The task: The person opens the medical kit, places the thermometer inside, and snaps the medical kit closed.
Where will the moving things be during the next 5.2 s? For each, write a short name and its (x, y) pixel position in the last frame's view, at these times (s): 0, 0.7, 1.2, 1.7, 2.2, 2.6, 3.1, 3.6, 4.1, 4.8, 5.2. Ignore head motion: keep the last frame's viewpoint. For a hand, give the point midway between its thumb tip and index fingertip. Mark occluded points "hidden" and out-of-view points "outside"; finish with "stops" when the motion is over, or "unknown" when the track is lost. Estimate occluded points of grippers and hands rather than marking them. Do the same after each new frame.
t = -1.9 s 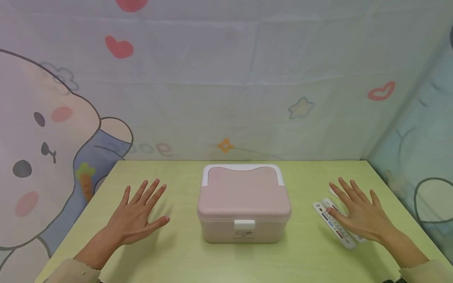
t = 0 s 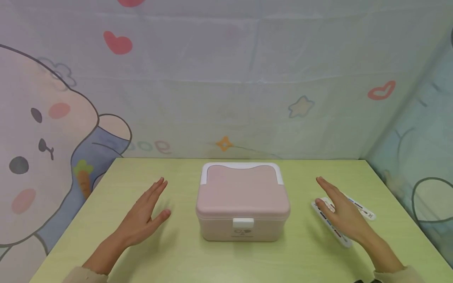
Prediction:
left hand: (171, 192) (177, 195) (182, 201) (185, 209) (189, 218) (198, 228) (212, 239) (222, 237) (228, 232) (230, 226) (233, 225)
right hand: (309, 186) (293, 187) (282, 190) (276, 191) (274, 192) stops

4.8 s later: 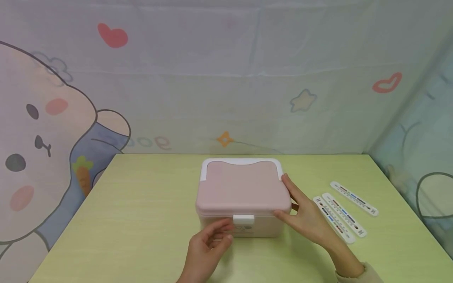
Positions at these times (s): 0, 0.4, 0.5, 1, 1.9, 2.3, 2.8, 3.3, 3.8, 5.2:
left hand: (230, 223) (233, 223) (233, 222) (234, 218) (236, 215) (236, 216) (236, 216) (237, 217) (235, 214) (236, 223)

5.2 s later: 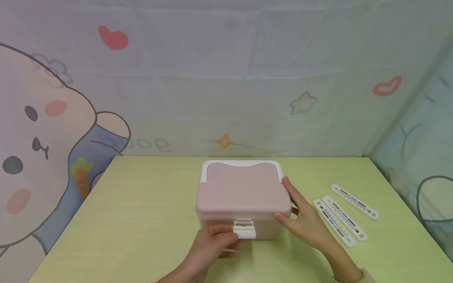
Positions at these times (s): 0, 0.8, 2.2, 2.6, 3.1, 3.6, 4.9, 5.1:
left hand: (236, 226) (234, 229) (223, 227) (216, 222) (204, 202) (198, 191) (205, 193) (206, 194)

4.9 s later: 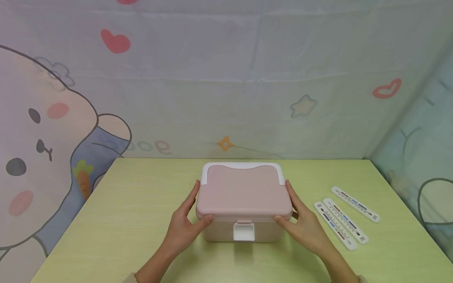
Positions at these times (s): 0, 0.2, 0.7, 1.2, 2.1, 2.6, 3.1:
left hand: (206, 195) (206, 196) (206, 196) (205, 196) (201, 185) (200, 179) (198, 171)
right hand: (275, 195) (276, 196) (276, 197) (276, 196) (280, 186) (285, 179) (289, 174)

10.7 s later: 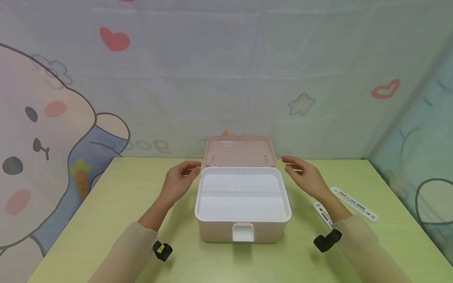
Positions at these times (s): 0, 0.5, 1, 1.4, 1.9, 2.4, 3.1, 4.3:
left hand: (201, 164) (202, 174) (204, 187) (206, 194) stops
right hand: (279, 161) (287, 167) (301, 175) (311, 184) (319, 198) (321, 209) (322, 215) (323, 217)

